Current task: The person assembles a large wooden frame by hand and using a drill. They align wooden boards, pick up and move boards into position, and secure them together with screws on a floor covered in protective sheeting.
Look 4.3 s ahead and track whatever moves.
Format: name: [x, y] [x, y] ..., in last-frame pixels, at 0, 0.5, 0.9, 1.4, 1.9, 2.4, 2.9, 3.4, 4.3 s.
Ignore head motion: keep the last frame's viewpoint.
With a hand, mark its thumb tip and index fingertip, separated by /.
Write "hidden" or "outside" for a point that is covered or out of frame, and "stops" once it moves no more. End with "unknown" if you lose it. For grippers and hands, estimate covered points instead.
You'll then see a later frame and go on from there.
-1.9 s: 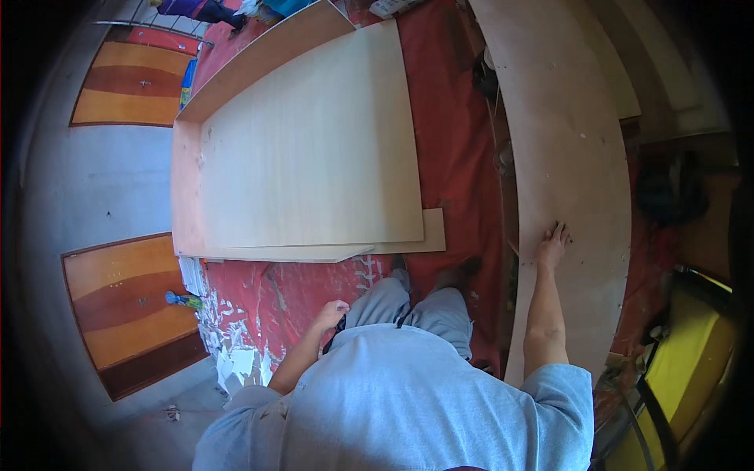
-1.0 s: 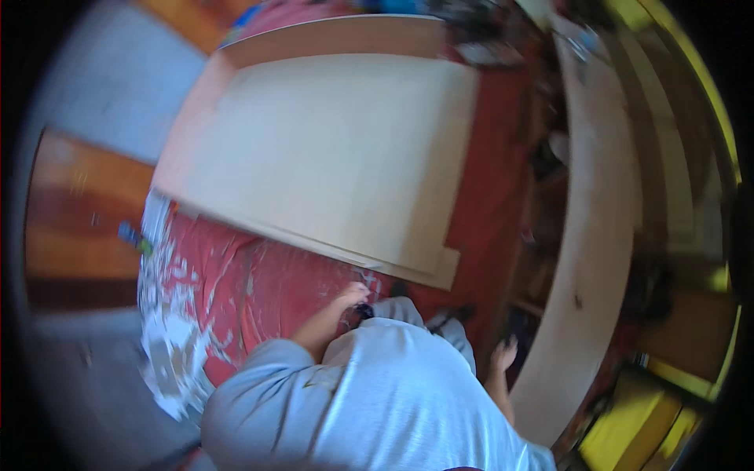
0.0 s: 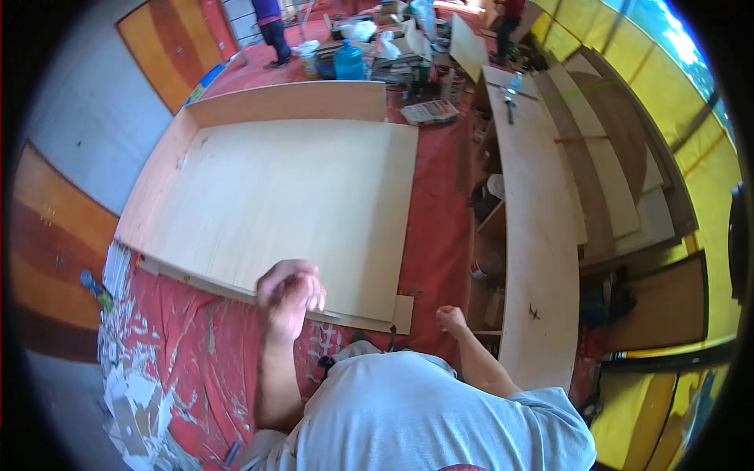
left hand: [302, 287]/[309, 280] outside outside [373, 284]/[370, 291] [320, 370]/[318, 376] [338, 314]/[337, 319] [317, 368]/[316, 376] [309, 382]/[313, 388] [252, 387]/[254, 392]
right hand: [435, 313]/[433, 314] [456, 381]/[455, 380] [458, 373]/[457, 372] [449, 351]/[447, 351] [447, 362]/[445, 361] [443, 343]/[442, 343] [439, 364]/[439, 363] [438, 350]/[435, 347] [377, 352]/[379, 353]

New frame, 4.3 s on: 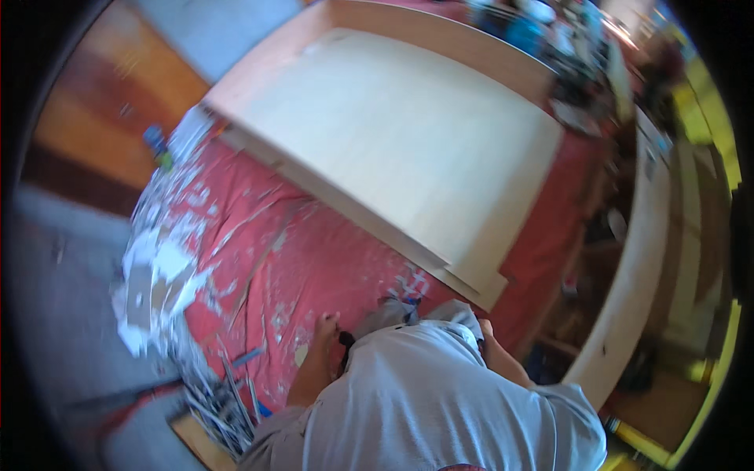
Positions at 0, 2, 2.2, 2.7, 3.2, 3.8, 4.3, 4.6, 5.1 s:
left hand: [339, 312]/[337, 318] [171, 216]/[174, 217] [173, 202]/[175, 207] [160, 187]/[162, 190] [147, 129]/[148, 130] [166, 111]/[167, 112] [195, 75]/[195, 76] [217, 57]/[217, 59] [251, 18]/[251, 20]
right hand: [473, 321]/[473, 323] [258, 189]/[262, 190] [232, 169]/[235, 170] [196, 109]/[199, 110] [199, 120]/[200, 122] [215, 78]/[218, 79] [228, 79]/[231, 81] [243, 58]/[245, 60] [263, 44]/[266, 46]

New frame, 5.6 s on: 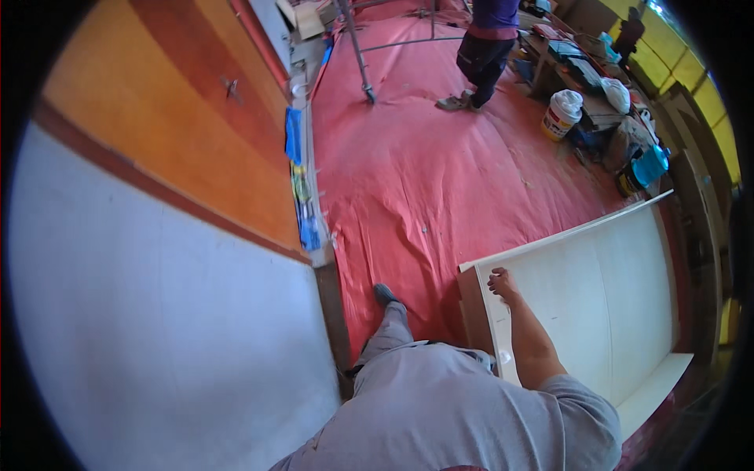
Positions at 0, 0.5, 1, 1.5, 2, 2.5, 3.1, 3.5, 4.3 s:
left hand: [354, 387]/[355, 388] [304, 206]/[305, 209] [323, 157]/[323, 162] [300, 116]/[302, 119] [302, 91]/[303, 93] [303, 66]/[303, 69] [306, 35]/[306, 38] [311, 26]/[311, 28] outside
right hand: [493, 278]/[493, 273] [445, 286]/[446, 288] [424, 136]/[424, 140] [395, 106]/[396, 111] [374, 73]/[377, 76] [366, 57]/[368, 59] [357, 29]/[359, 32] outside outside

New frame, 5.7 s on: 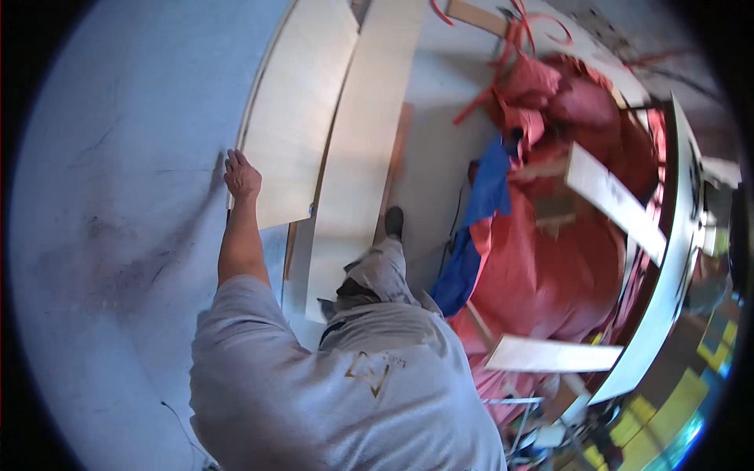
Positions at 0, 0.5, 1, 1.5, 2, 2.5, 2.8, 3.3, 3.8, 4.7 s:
light plywood panel with a rough dark edge: [295, 112] [303, 107] [304, 91] [323, 113] [334, 130] [329, 158] [293, 122] [261, 170] [246, 261] [244, 358]
left hand: [247, 168]/[235, 154] [266, 180]/[248, 168] [270, 176]/[244, 167] [301, 172]/[296, 172] [320, 167]/[316, 165] [480, 193]/[483, 195] [543, 203]/[544, 201] [460, 272]/[464, 268] [391, 438]/[392, 436] [374, 400]/[374, 399]
right hand: [479, 388]/[481, 385] [557, 249]/[559, 246] [512, 138]/[507, 134] [461, 64]/[453, 55] [336, 80]/[324, 82] [324, 82]/[322, 85] [287, 65]/[278, 69] [241, 134]/[224, 132] [208, 289]/[194, 286] [216, 411]/[207, 407]

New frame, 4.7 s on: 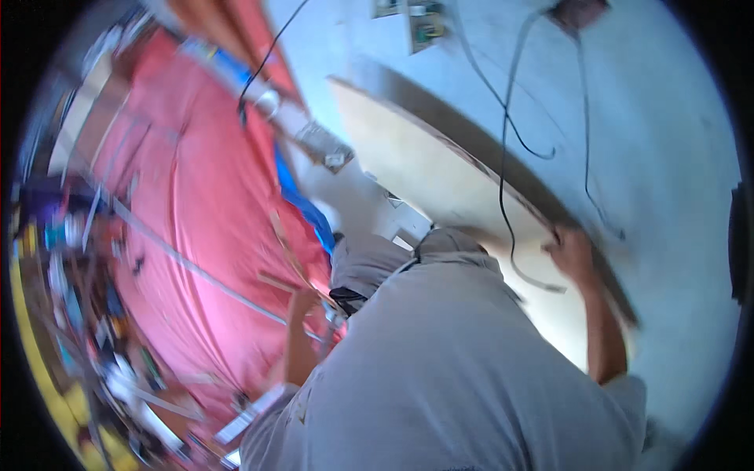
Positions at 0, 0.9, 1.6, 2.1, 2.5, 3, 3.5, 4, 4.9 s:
light plywood panel with a rough dark edge: [469, 203] [398, 135] [302, 93] [267, 78] [230, 66] [206, 49] [198, 28] [175, 30] [145, 29]
left hand: [313, 294]/[311, 291] [184, 193]/[181, 189] [252, 74]/[245, 44] [268, 67]/[272, 59] [225, 55]/[231, 47] [191, 51]/[196, 51] [161, 38]/[172, 34] [163, 29]/[167, 29] [118, 41]/[123, 38]
right hand: [545, 248]/[555, 238] [455, 173]/[467, 157] [372, 109]/[386, 99] [301, 79]/[320, 72] [255, 66]/[272, 55] [225, 46]/[232, 42] [207, 32]/[211, 31] [203, 31]/[209, 30] [165, 26]/[168, 26]

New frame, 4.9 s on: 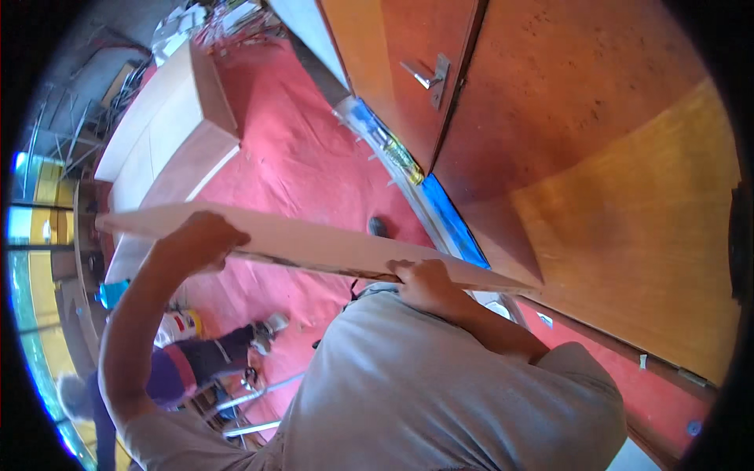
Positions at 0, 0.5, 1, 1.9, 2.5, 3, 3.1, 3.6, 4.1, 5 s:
light plywood panel with a rough dark edge: [324, 248] [287, 174] [219, 156] [179, 181] [144, 131] [139, 62] [139, 50] [139, 29] [153, 9] outside
left hand: [221, 262]/[237, 249] [255, 171]/[256, 166] [260, 168]/[257, 165] [144, 195]/[146, 196] [99, 151]/[105, 146] [95, 84]/[102, 78] [95, 76]/[101, 70] [107, 59]/[112, 52] [130, 30]/[131, 28] [150, 3]/[151, 2]
right hand: [404, 283]/[403, 268] [389, 216]/[389, 203] [359, 149]/[361, 163] [288, 167]/[278, 156] [219, 115]/[218, 103] [191, 49]/[190, 41] [185, 35]/[186, 28] [175, 5]/[173, 3] outside outside

